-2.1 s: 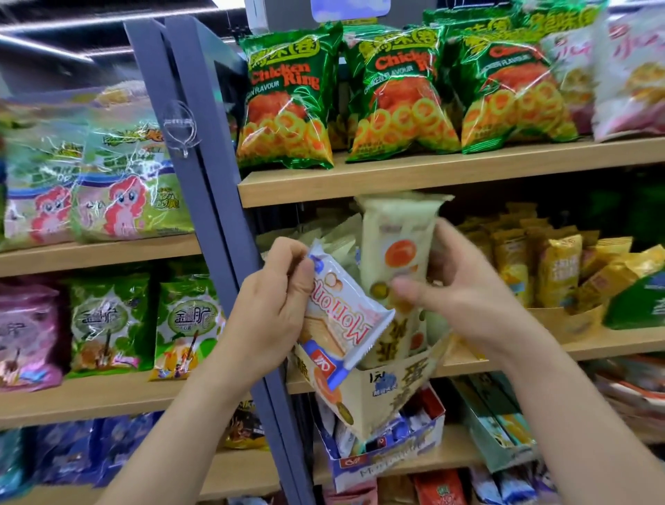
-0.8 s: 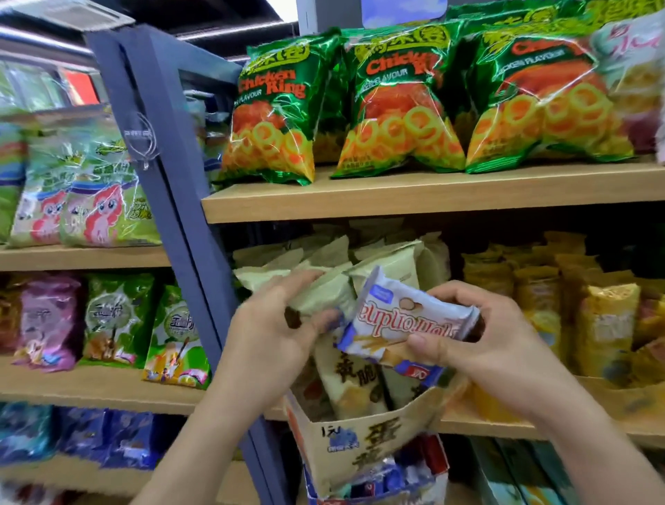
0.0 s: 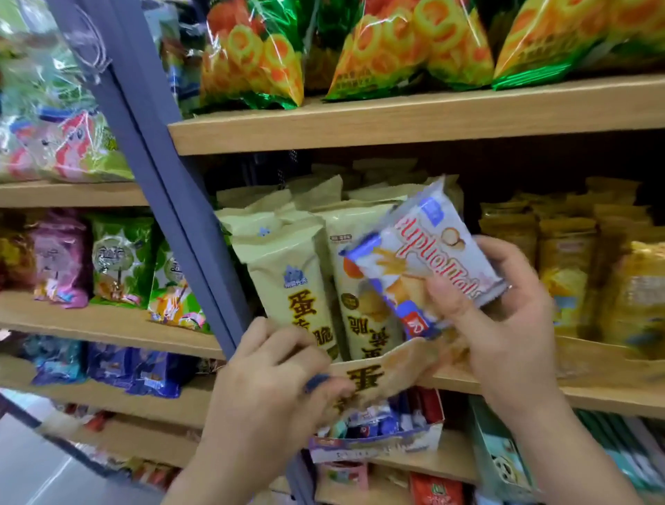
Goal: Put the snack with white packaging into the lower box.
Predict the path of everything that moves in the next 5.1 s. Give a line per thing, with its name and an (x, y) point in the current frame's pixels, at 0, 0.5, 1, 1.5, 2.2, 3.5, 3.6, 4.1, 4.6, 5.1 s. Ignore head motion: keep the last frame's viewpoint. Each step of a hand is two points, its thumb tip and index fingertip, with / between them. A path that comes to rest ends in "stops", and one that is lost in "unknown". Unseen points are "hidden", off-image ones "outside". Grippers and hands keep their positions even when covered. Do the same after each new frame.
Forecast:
white and blue Morrondh wafer packet: (426, 266) hidden outside outside (380, 487) outside stops
cream egg-yolk crisp display box: (369, 377) (364, 295) (375, 308) stops
blue Morrondh display box: (376, 432) (376, 432) (376, 432) (376, 432) (376, 432) (375, 447) (373, 449) (373, 457) (376, 458) (381, 463)
light blue snack packets: hidden hidden hidden hidden hidden (395, 459) (392, 457) (390, 442) (389, 429) (387, 495)
left hand: (353, 378)/(325, 371) (315, 297)/(305, 267) outside (341, 415)/(339, 388) (341, 415)/(320, 381) (386, 488)/(383, 453) (390, 500)/(389, 467) (369, 477)/(368, 473) (393, 449)/(378, 410) outside/(397, 486)
right hand: (425, 280)/(451, 247) (482, 389)/(521, 336) outside/(443, 488) (410, 445)/(404, 421) (366, 408)/(391, 416) (392, 452)/(399, 439) (391, 455)/(398, 440) (401, 434)/(404, 428) (406, 412)/(400, 409) (402, 435)/(400, 402)

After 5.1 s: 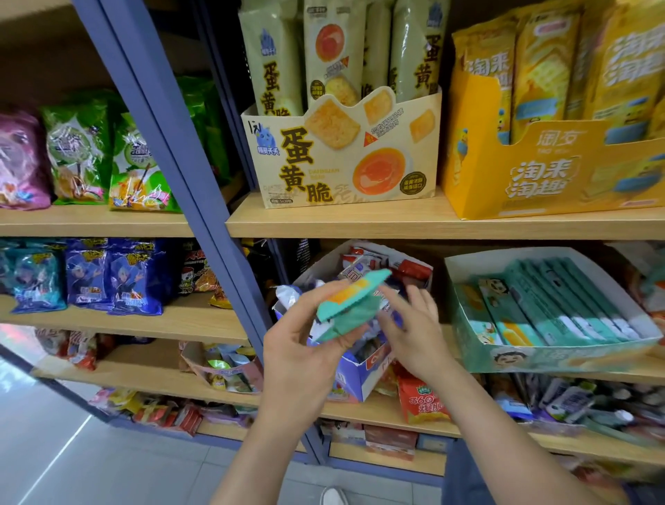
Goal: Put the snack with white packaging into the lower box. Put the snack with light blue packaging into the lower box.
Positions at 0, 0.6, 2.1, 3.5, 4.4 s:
blue Morrondh display box: (359, 333) (354, 300) stops
light blue snack packets: (351, 305) (344, 331) (480, 327) (493, 342) hidden
light blue display box: (551, 310) (551, 310) (554, 318) (538, 327) (538, 327)
row of teal snack packets: (566, 300) (566, 300) (566, 300) (554, 303) (533, 310)
left hand: (365, 326)/(361, 290) (339, 363)/(350, 332) (492, 305)/(469, 303) (541, 336)/(535, 338) (529, 339)/(512, 306)
right hand: (380, 308)/(379, 282) (362, 322)/(354, 320) (537, 367)/(525, 366) (544, 327)/(551, 318) (536, 330)/(539, 307)

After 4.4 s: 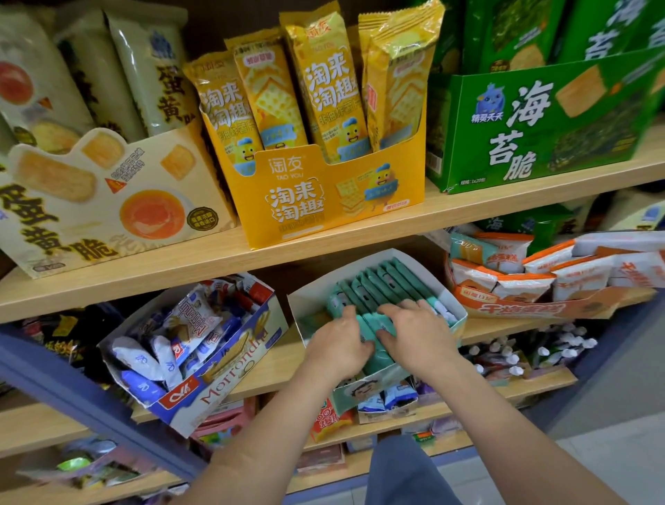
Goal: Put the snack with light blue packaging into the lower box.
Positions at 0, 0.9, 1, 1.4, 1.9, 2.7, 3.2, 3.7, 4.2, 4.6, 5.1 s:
blue Morrondh display box: (197, 352) (199, 349) (199, 342) (195, 354) (191, 365) (205, 367) stops
white and blue Morrondh wafer packet: hidden hidden hidden (83, 400) (83, 400) (83, 400) (135, 396) (189, 376) (197, 367) (162, 378) (223, 362)
white and orange cake packet: hidden hidden hidden hidden hidden hidden hidden hidden (86, 374) (202, 359) (275, 353)
left hand: (372, 336)/(357, 308) (260, 369)/(269, 343) (217, 384)/(214, 353) (201, 406)/(194, 416) (140, 415)/(139, 380) (169, 411)/(162, 389) (175, 375)/(193, 371) (192, 368)/(170, 362) (85, 392)/(63, 373) (186, 434)/(192, 411) (213, 363)/(202, 340)
right hand: (375, 327)/(377, 303) (342, 326)/(355, 302) (315, 330)/(317, 316) (214, 387)/(218, 343) (196, 416)/(203, 399) (248, 385)/(248, 355) (194, 384)/(191, 353) (227, 360)/(228, 339) (223, 349)/(229, 301) (207, 372)/(204, 354) (275, 358)/(251, 349)

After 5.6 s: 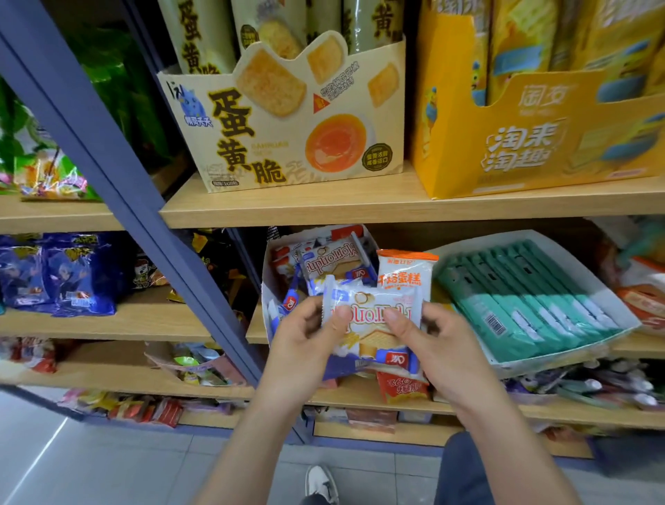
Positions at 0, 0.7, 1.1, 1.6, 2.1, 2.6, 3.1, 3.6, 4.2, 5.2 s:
light blue display box: (530, 302) (530, 302) (530, 302) (492, 313) (478, 288) (467, 287) stops
white and blue Morrondh wafer packet: (372, 325) (333, 286) (333, 292) (345, 307) stops
white and orange cake packet: (405, 286) (466, 297) (448, 290) (564, 324) outside outside outside outside outside outside
orange cake display box: (642, 302) (642, 302) (642, 302) (642, 302) (642, 302) outside outside outside outside outside
left hand: (348, 309)/(353, 303) (332, 280)/(307, 277) (329, 287)/(310, 261) (470, 318)/(475, 305) (448, 351)/(473, 330) (658, 289)/outside (645, 307)/(651, 305) (602, 312)/(624, 310) outside outside
right hand: (386, 313)/(378, 310) (461, 292)/(467, 261) (449, 284)/(448, 258) (565, 324)/(591, 295) outside outside outside outside outside outside

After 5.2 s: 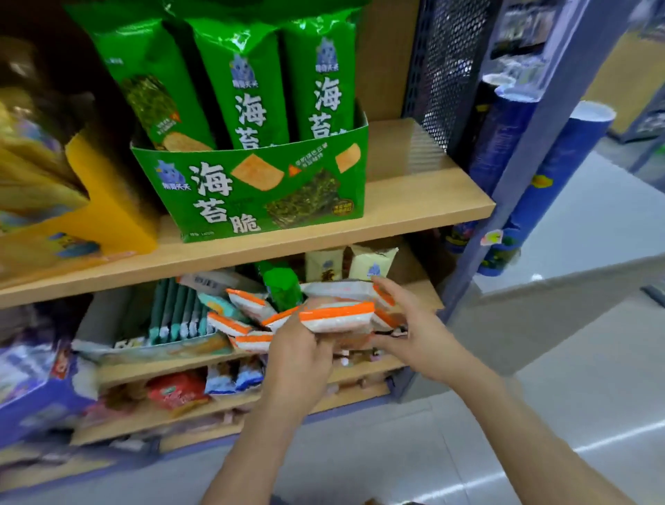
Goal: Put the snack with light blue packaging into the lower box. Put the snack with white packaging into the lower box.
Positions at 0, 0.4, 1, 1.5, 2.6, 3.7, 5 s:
white and orange cake packet: (337, 317) (316, 321) (313, 292) (404, 333) (430, 340) (234, 372) outside
white and orange cake packets: (353, 294) (336, 294) (403, 278) (430, 318) (421, 291) (179, 375) outside
pale yellow egg-yolk crisp pack: (371, 264) (371, 264) (371, 264) (371, 264) (344, 292) outside outside
left hand: (322, 332)/(333, 309) (318, 322)/(337, 288) (323, 294)/(314, 286) (424, 308)/(403, 293) (325, 297)/(331, 270) outside outside
right hand: (366, 337)/(368, 276) (346, 317)/(340, 274) (409, 264)/(423, 242) (432, 276)/(406, 278) (405, 340)/(424, 278) (183, 408)/(163, 298) outside

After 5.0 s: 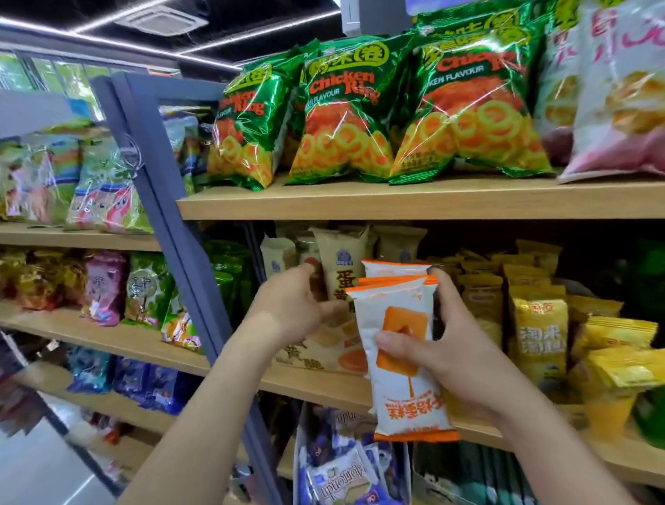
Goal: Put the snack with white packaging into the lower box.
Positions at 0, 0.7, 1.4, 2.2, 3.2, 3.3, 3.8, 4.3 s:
white and orange cake packet: (402, 359) (391, 366) (582, 446) outside outside outside outside outside
white and orange cake packets: (397, 273) (405, 289) (583, 358) outside outside outside outside outside
pale yellow egg-yolk crisp pack: (345, 271) (357, 276) (387, 287) hidden hidden hidden hidden hidden
left hand: (348, 299)/(331, 285) (336, 276)/(352, 256) outside/(544, 374) outside outside outside outside outside
right hand: (373, 341)/(401, 268) (356, 363)/(399, 272) (554, 463)/(624, 334) outside outside outside outside outside

